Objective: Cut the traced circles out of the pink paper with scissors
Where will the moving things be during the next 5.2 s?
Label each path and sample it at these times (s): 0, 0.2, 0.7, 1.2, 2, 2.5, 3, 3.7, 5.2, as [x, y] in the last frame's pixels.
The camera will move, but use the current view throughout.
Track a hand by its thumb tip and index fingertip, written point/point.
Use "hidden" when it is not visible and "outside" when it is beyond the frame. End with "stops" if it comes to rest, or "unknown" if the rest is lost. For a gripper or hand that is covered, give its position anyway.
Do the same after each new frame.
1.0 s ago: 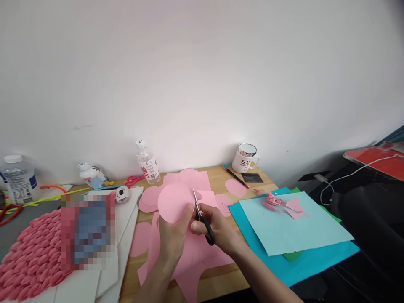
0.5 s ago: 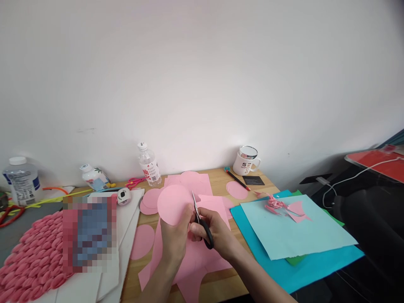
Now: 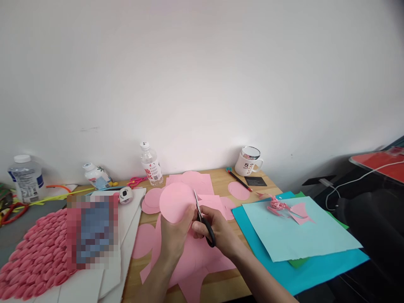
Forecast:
black-handled scissors: [203, 221] [202, 220] [201, 221] [201, 220] [206, 217] [221, 266] [236, 273] [257, 176] [220, 239]
pink paper circle: [177, 202] [177, 202] [177, 202] [175, 200] [168, 194] [168, 193] [155, 196] [156, 200] [156, 200]
pink paper sheet with traced circles: [206, 222] [206, 222] [205, 222] [204, 225] [190, 249] [194, 262] [200, 287] [199, 195] [204, 183]
left hand: [195, 206]/[193, 213] [193, 205]/[193, 217] [193, 206]/[191, 208] [191, 205]/[188, 206] [179, 194]/[187, 200] [164, 190]/[191, 190] [167, 188]/[170, 197] [186, 208]/[180, 223] [203, 208]/[203, 205]
right hand: [188, 227]/[196, 226] [188, 225]/[196, 227] [186, 228]/[194, 224] [187, 224]/[197, 227] [193, 215]/[202, 224] [209, 266]/[209, 258] [233, 290]/[234, 297] [243, 168]/[251, 156] [211, 243]/[208, 236]

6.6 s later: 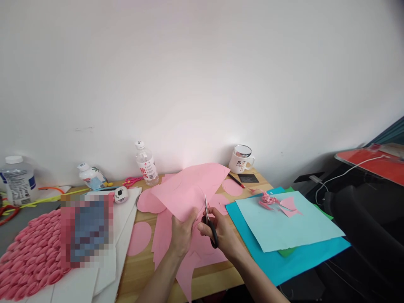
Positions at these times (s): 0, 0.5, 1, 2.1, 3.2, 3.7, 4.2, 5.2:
black-handled scissors: [210, 223] [211, 218] [210, 214] [214, 219] [220, 214] [218, 207] [218, 209] [216, 209]
left hand: [201, 209]/[197, 206] [201, 207]/[198, 209] [201, 206]/[197, 208] [196, 199]/[196, 196] [193, 195]/[188, 180] [199, 196]/[196, 186] [198, 198]/[196, 187] [196, 197]/[197, 188]
right hand: [196, 224]/[204, 220] [198, 219]/[205, 214] [199, 212]/[205, 213] [201, 218]/[206, 217] [211, 214]/[203, 193] [207, 203]/[207, 210] [205, 215]/[210, 214] [204, 208]/[207, 213]

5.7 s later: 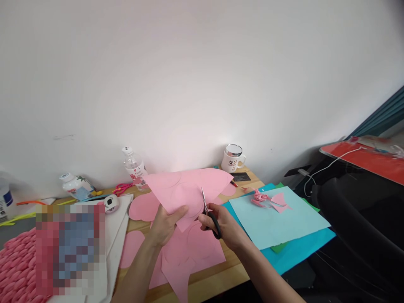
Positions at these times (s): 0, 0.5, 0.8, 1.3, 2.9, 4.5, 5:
black-handled scissors: [209, 215] [207, 215] [207, 215] [207, 214] [196, 225] [199, 222] [199, 222]
pink paper sheet with traced circles: [187, 192] [187, 191] [186, 192] [188, 192] hidden [191, 200] [190, 199]
right hand: [197, 215]/[198, 216] [194, 218]/[200, 219] [194, 218]/[199, 218] [194, 220]/[200, 215] [184, 221]/[189, 230] [187, 222]/[192, 225] [188, 222]/[193, 226]

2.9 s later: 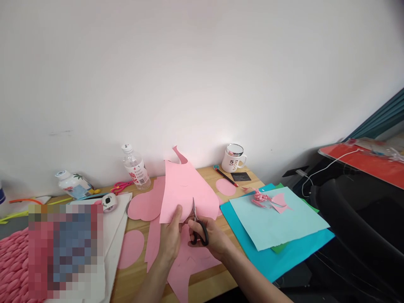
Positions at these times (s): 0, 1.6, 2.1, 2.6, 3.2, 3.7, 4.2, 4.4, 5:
right hand: [186, 222]/[190, 230] [190, 223]/[194, 225] [190, 222]/[195, 227] [188, 224]/[194, 228] [186, 227]/[192, 221] [188, 224]/[193, 222] [187, 225]/[192, 224] [183, 227]/[190, 223] [188, 228]/[193, 221]

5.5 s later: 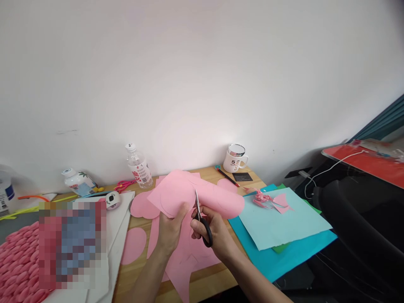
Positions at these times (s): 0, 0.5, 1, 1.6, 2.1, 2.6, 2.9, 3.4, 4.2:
pink paper sheet with traced circles: [194, 193] [195, 190] [196, 189] [196, 189] [201, 186] [199, 188] [198, 189] stops

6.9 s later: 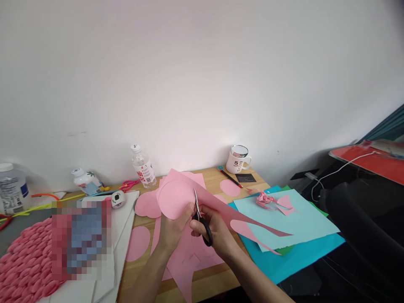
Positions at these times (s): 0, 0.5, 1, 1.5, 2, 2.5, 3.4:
left hand: [192, 203]/[191, 210] [189, 202]/[188, 203] [191, 203]/[189, 202] [191, 203]/[192, 208] [192, 202]/[193, 208] [190, 201]/[190, 204] [193, 203]/[192, 204]

